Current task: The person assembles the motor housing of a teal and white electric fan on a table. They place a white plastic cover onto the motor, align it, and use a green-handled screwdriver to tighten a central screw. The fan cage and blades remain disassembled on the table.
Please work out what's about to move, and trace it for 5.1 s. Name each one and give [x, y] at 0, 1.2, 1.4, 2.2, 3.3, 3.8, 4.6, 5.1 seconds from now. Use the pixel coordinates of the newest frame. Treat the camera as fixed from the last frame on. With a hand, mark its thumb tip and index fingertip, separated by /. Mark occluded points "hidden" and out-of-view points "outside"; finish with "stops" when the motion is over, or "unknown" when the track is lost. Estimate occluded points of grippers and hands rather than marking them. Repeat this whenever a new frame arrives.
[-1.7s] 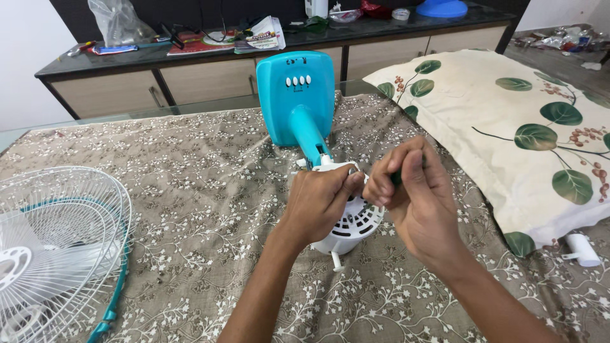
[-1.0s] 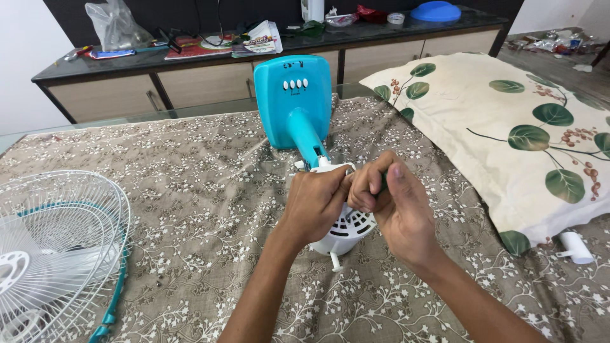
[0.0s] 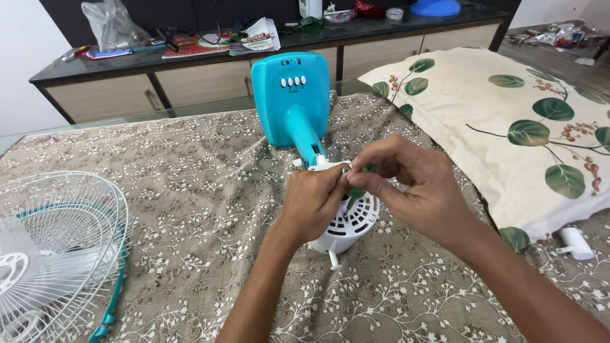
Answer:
green-handled screwdriver: [356, 191] [356, 197] [354, 196] [351, 201] [341, 191] [346, 186] [353, 195] [354, 190]
right hand: [354, 181]/[354, 163] [354, 195]/[347, 173] [365, 192]/[339, 165] [360, 205]/[351, 189] [333, 203]/[322, 167] [353, 194]/[337, 162] [359, 201]/[346, 172] [361, 187]/[349, 156]

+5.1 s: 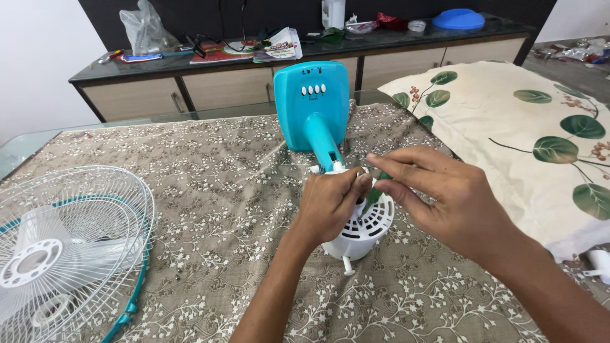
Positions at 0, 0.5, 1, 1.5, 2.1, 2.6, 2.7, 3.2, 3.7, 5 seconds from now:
teal and white fan body: [330, 159] [330, 158] [331, 158] [330, 158] [335, 159] [338, 157] [342, 157] [337, 159] [338, 159] [331, 161]
green-handled screwdriver: [375, 194] [367, 196] [366, 197] [366, 198] [368, 201] [371, 194] [375, 197] [373, 194] [378, 193] [372, 207]
left hand: [367, 176]/[359, 192] [361, 184]/[362, 183] [360, 183]/[361, 184] [359, 183]/[360, 186] [360, 186]/[367, 182] [350, 177]/[359, 171] [346, 197]/[342, 168] [384, 248]/[326, 194] [384, 248]/[328, 196] [380, 244]/[322, 194]
right hand: [381, 192]/[371, 161] [365, 192]/[367, 172] [376, 195]/[358, 178] [362, 193]/[367, 171] [369, 203]/[355, 183] [358, 198]/[357, 176] [363, 197]/[351, 173] [376, 195]/[355, 172] [378, 195]/[373, 173] [400, 197]/[378, 188]

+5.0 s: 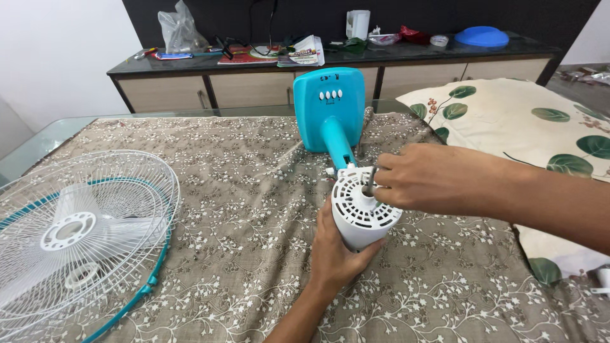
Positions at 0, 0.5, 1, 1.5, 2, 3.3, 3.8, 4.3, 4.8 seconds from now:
right hand: [405, 197]/[385, 187] [399, 202]/[402, 194] [387, 197]/[371, 191] [374, 198]/[387, 193] [393, 192]/[374, 190] [393, 196]/[387, 188] [398, 206]/[377, 185] [390, 190]/[376, 188] [388, 198]/[395, 199]

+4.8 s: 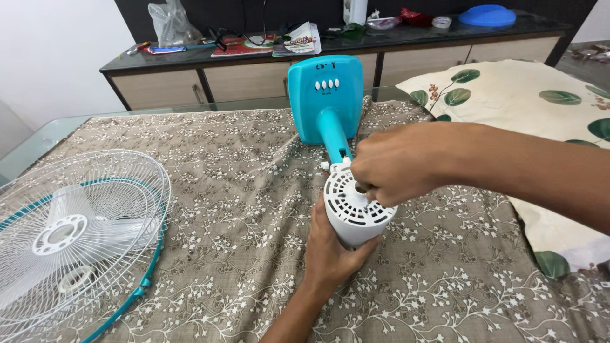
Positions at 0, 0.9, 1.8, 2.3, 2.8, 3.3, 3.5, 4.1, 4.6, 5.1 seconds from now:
right hand: [381, 192]/[389, 192] [385, 186]/[365, 186] [381, 192]/[373, 186] [383, 195]/[374, 188] [390, 193]/[385, 187] [395, 184]/[396, 183] [391, 188]/[387, 181] [399, 182]/[384, 179] [397, 182]/[395, 181] [391, 187]/[393, 182]

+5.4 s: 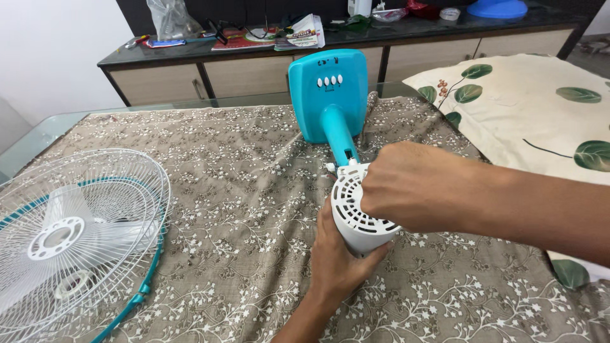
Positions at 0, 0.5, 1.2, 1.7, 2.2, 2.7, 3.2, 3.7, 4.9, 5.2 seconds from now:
teal and white fan body: [346, 153] [345, 154] [342, 151] [344, 149] [354, 150] [360, 156] [337, 150] [359, 145] [397, 189] [395, 187]
left hand: [390, 246]/[333, 188] [389, 245]/[334, 190] [393, 249]/[319, 197] [387, 245]/[324, 193] [381, 254]/[334, 194] [378, 262]/[335, 199] [368, 236]/[320, 185] [352, 241]/[318, 185] [328, 242]/[302, 186] [323, 237]/[292, 181]
right hand: [396, 200]/[398, 195] [386, 207]/[391, 199] [413, 206]/[414, 196] [392, 204]/[379, 205] [390, 201]/[378, 195] [374, 161]/[356, 170] [335, 139]/[328, 156] [361, 130]/[357, 148] [400, 177]/[395, 187] [399, 179]/[389, 189]

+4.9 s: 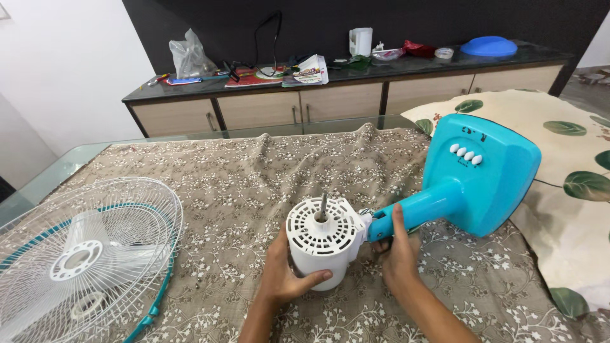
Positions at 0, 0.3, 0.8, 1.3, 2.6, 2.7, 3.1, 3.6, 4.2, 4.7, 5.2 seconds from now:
teal and white fan body: [396, 219] [394, 217] [384, 217] [380, 222] [380, 222] [380, 222] [380, 222] [380, 222] [380, 222] [378, 212] [393, 205]
green-handled screwdriver: hidden hidden [392, 236] [349, 285] hidden hidden [335, 298] [346, 309] [361, 299] hidden hidden
left hand: [330, 271]/[306, 217] [325, 266]/[297, 212] [317, 266]/[293, 219] [222, 271]/[212, 260] [194, 294]/[185, 298] [192, 291]/[185, 295] [286, 285]/[286, 278] [313, 291]/[308, 287] [299, 277]/[282, 256] [317, 194]/[327, 190] [325, 218]/[331, 214]
right hand: [398, 208]/[394, 217] [397, 209]/[388, 219] [383, 231]/[384, 229] [333, 280]/[333, 272] [299, 329]/[299, 314] [297, 329]/[299, 314] [313, 290]/[316, 273] [321, 297]/[311, 284] [328, 278]/[328, 267] [326, 224]/[327, 211] [338, 240]/[335, 234]

